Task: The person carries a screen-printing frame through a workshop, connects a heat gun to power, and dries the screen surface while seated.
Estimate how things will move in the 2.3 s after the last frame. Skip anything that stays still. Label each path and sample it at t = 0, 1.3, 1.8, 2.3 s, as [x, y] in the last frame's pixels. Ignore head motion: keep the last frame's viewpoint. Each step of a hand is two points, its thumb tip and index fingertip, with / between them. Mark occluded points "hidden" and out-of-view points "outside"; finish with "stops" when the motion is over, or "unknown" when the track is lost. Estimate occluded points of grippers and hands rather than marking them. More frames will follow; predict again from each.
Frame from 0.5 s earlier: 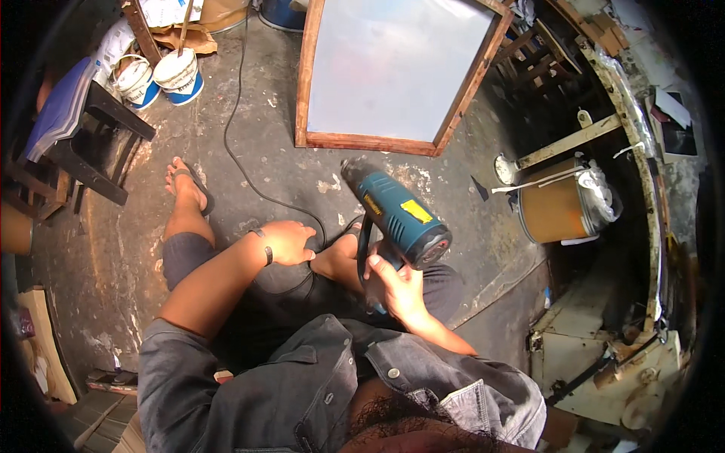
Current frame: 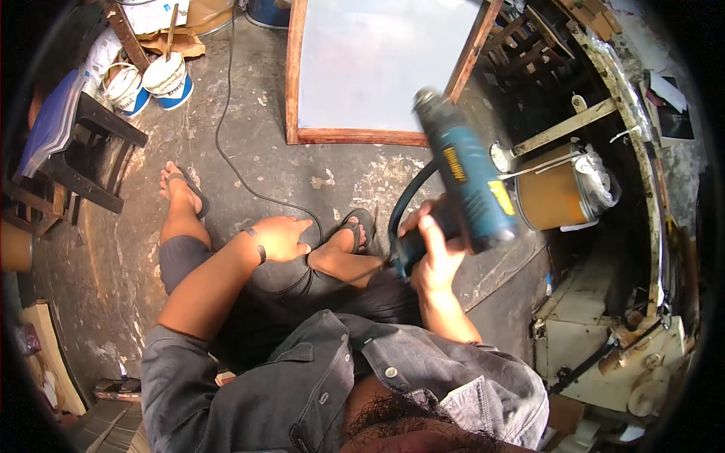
teal and black corded heat gun: [462, 181] [526, 188] [465, 203] [524, 198]
left hand: [305, 249]/[307, 219] [302, 244]/[304, 213] [301, 243]/[302, 211] [294, 242]/[295, 209]
right hand: [423, 216]/[437, 198] [489, 218]/[499, 199] [435, 220]/[442, 213] [450, 229]/[466, 196]

